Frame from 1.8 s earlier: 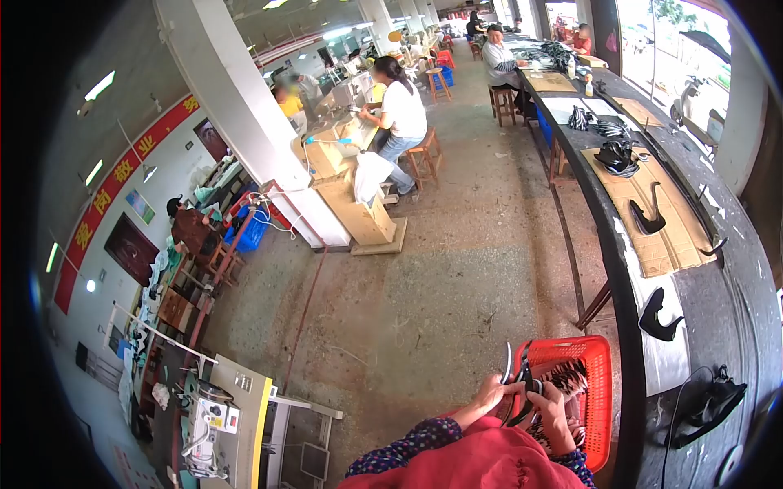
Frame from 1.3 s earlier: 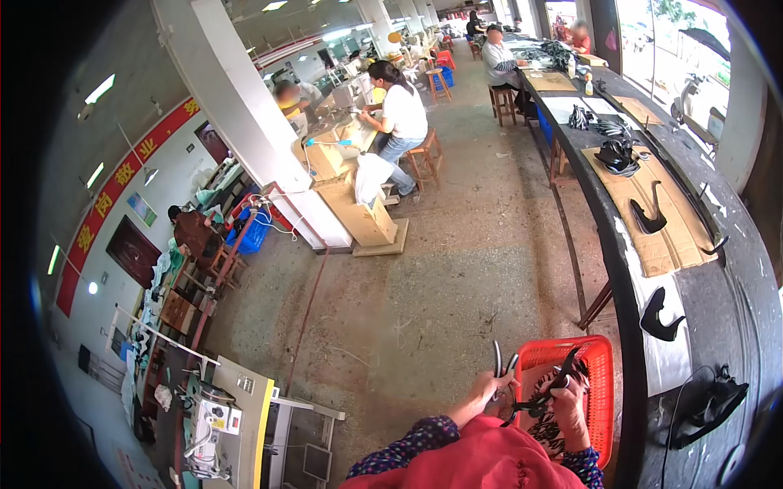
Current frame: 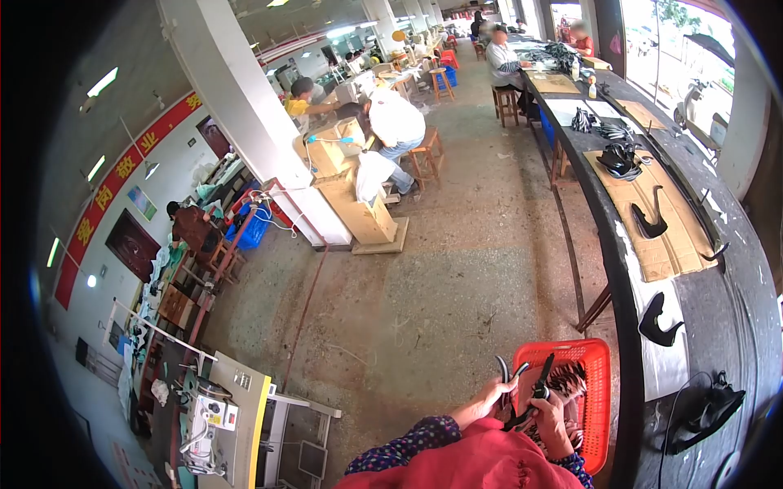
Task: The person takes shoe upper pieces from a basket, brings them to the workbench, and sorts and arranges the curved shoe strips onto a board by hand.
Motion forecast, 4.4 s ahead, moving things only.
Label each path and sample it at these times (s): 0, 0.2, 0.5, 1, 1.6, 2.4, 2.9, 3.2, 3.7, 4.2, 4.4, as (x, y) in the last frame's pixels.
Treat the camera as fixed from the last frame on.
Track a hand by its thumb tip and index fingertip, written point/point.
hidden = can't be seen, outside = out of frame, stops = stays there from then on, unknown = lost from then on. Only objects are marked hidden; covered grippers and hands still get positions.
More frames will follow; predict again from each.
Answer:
small bunch of curved black and silver strips: (507, 374) (507, 374) (505, 374) (507, 395) (483, 425) (476, 464) (487, 477) (488, 469) (493, 464) (502, 450) (501, 447)
single curved black strip: (537, 392) (537, 393) (537, 393) (522, 417) hidden hidden hidden hidden hidden hidden hidden
left hand: (516, 379)/(514, 386) (516, 380)/(514, 387) (516, 377)/(514, 388) (523, 403)/(513, 404) (494, 425)/(493, 426) (482, 459)/(481, 459) (492, 475)/(491, 475) (493, 469)/(492, 468) (498, 467)/(495, 466) (509, 457)/(505, 456) (509, 455)/(505, 454)
right hand: (537, 400)/(534, 399) (537, 401)/(534, 400) (535, 401)/(534, 402) (512, 421)/(516, 412) (484, 450)/(493, 441) (511, 454)/(513, 453) (553, 463)/(558, 460) (558, 448)/(571, 440) (551, 441)/(555, 436) (560, 390)/(575, 373) (560, 391)/(566, 379)

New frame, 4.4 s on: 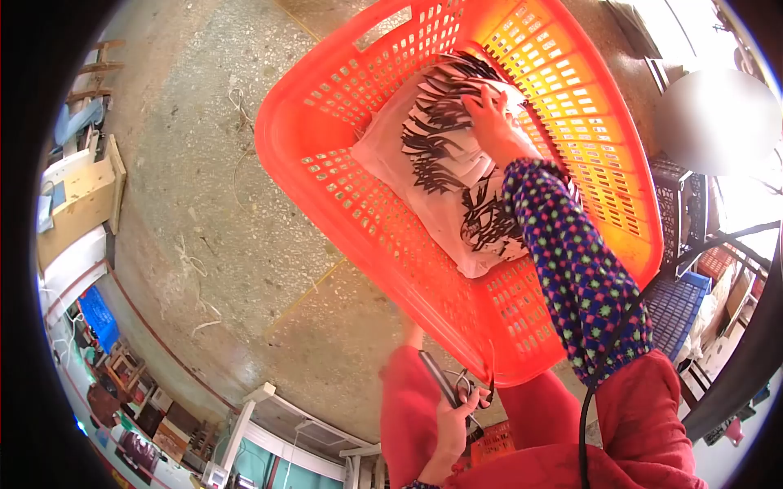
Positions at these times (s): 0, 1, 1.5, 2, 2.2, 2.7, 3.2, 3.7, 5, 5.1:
small bunch of curved black and silver strips: (448, 386) (473, 392) (447, 377) (420, 383) (375, 421) (221, 439) (211, 428) (223, 447) (419, 421) (425, 420)
white shoe upper with black trim: hidden hidden (502, 89) (482, 277) (462, 374) (388, 443) (391, 427) (497, 252) (504, 95) (504, 95)
white shoe upper with black trim: hidden hidden hidden hidden hidden hidden hidden hidden (609, 240) (619, 269)
left hand: (477, 393)/(468, 399) (498, 399)/(488, 406) (476, 382)/(468, 389) (439, 383)/(435, 370) (344, 413)/(389, 399) (217, 470)/(273, 440) (215, 467)/(259, 446) (191, 454)/(237, 417) (405, 411)/(429, 395) (447, 420)/(442, 393)
right hand: (473, 129)/(463, 96) (560, 176)/(562, 166) (496, 85)/(506, 89) (531, 306)/(525, 241) (518, 405)/(509, 347) (490, 475)/(495, 412) (489, 455)/(489, 409) (548, 354)/(549, 271) (583, 263)/(584, 255) (571, 302)/(578, 293)

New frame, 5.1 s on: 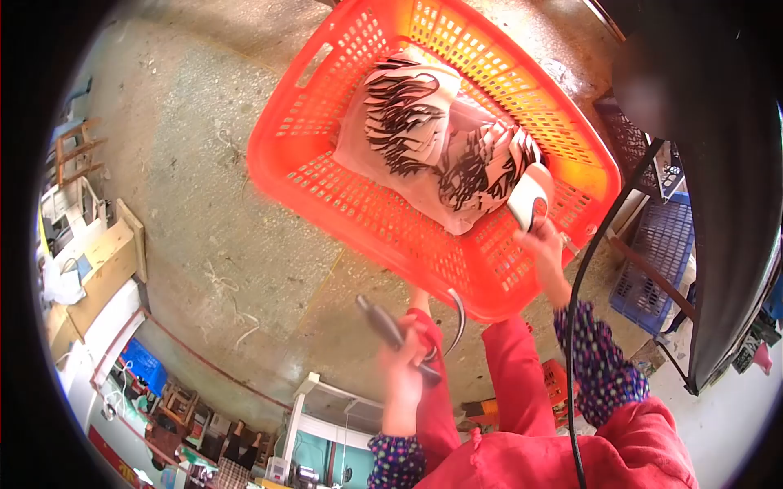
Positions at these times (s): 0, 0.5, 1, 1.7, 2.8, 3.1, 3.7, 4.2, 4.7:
small bunch of curved black and silver strips: (396, 337) (280, 353) (244, 374) (261, 365) (338, 365) (342, 387) (273, 467) (248, 479) (156, 479)
white shoe upper with black trim: (531, 196) (333, 311) (276, 333) (302, 322) (545, 161) (534, 169) (534, 169) (534, 169) hidden
left hand: (409, 334)/(410, 317) (317, 367)/(305, 341) (269, 384)/(278, 360) (285, 375)/(291, 350) (341, 359)/(344, 333) (344, 383)/(349, 358) (270, 459)/(271, 442) (234, 467)/(237, 453) (132, 456)/(129, 445)
right hand: (519, 234)/(525, 225) (397, 372)/(390, 342) (342, 354)/(343, 317) (372, 342)/(369, 305) (560, 198)/(559, 196) (508, 240)/(511, 232) (454, 372)/(450, 369) (396, 400)/(391, 391) (737, 273)/(731, 248)

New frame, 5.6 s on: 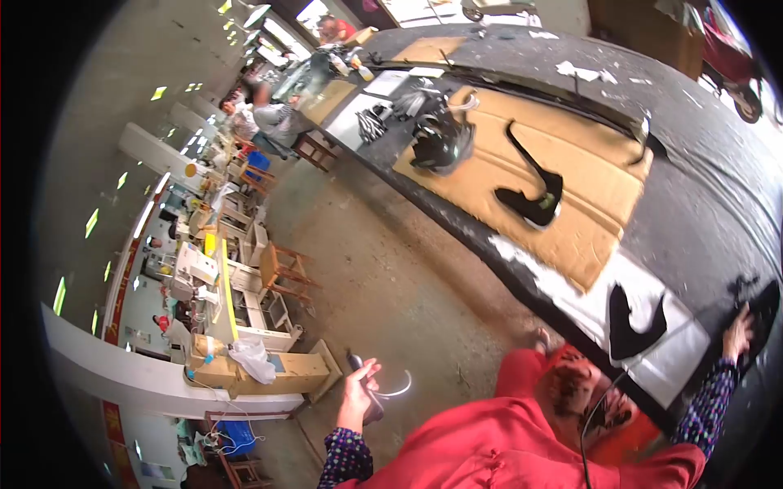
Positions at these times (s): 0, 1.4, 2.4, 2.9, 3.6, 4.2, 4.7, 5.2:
small bunch of curved black and silver strips: (366, 384) (332, 289) (307, 266) (309, 176) (342, 92) (363, 103) (338, 97) (323, 101)
black waist bag: (752, 320) (493, 107) (336, 89) (357, 70) (386, 133) stops
left hand: (368, 366)/(372, 361) (329, 272)/(333, 272) (306, 258)/(306, 259) (312, 167)/(315, 167) (344, 86)/(349, 86) (360, 103)/(367, 100) (338, 96)/(343, 94) (321, 102)/(326, 99)
right hand: (738, 333)/(749, 302) (511, 90)/(502, 54) (335, 77)/(331, 71) (360, 65)/(362, 54) (384, 145)/(394, 139) (321, 109)/(326, 106) (352, 123)/(350, 130) (365, 190)/(370, 195)

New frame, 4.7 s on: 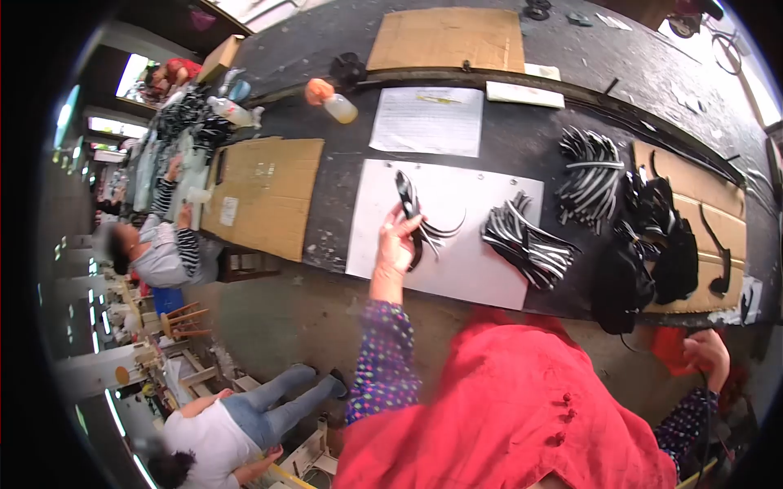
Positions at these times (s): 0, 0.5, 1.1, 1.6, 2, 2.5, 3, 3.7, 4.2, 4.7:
small bunch of curved black and silver strips: (411, 218) (408, 263) (466, 235) (457, 247) (476, 252) (506, 270) (515, 312) (521, 328) (517, 330) (509, 330)
left hand: (419, 219)/(411, 202) (416, 271)/(406, 250) (468, 238)/(466, 218) (459, 249)/(459, 229) (481, 266)/(475, 240) (518, 289)/(498, 257) (522, 319)/(508, 296) (549, 341)/(530, 324) (544, 347)/(524, 328) (536, 348)/(516, 329)
right hand: (687, 338)/(686, 348) (580, 351)/(582, 349) (613, 346)/(609, 326) (727, 353)/(733, 357) unknown

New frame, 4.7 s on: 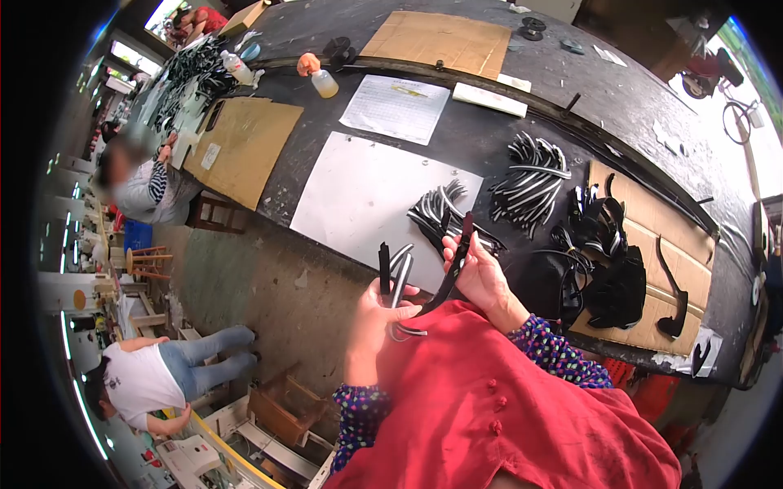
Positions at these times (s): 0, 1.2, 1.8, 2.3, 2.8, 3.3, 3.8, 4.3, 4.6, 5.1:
small bunch of curved black and silver strips: (393, 284) (404, 274) (398, 279) (425, 266) (435, 229) (463, 232) (455, 221) (456, 223) (438, 228) (413, 246)
single curved black strip: (455, 267) (476, 265) (494, 276) (514, 290) (492, 293) (502, 285) (501, 288) (502, 285) (506, 280) (505, 274)
left hand: (416, 309)/(401, 286) (428, 291)/(417, 274) (419, 289)/(413, 275) (442, 262)/(433, 258) (451, 235)/(436, 226) (469, 245)/(460, 231) (463, 238)/(444, 222) (468, 244)/(459, 233) (459, 246)/(448, 238) (435, 254)/(424, 250)
right hand: (479, 234)/(457, 238) (513, 239)/(493, 235) (514, 240)/(495, 244) (529, 264)/(513, 269) (488, 265)/(487, 272) (499, 258)/(493, 256) (500, 259)/(493, 258) (503, 258)/(495, 260) (509, 249)/(497, 252) (504, 231)/(497, 238)

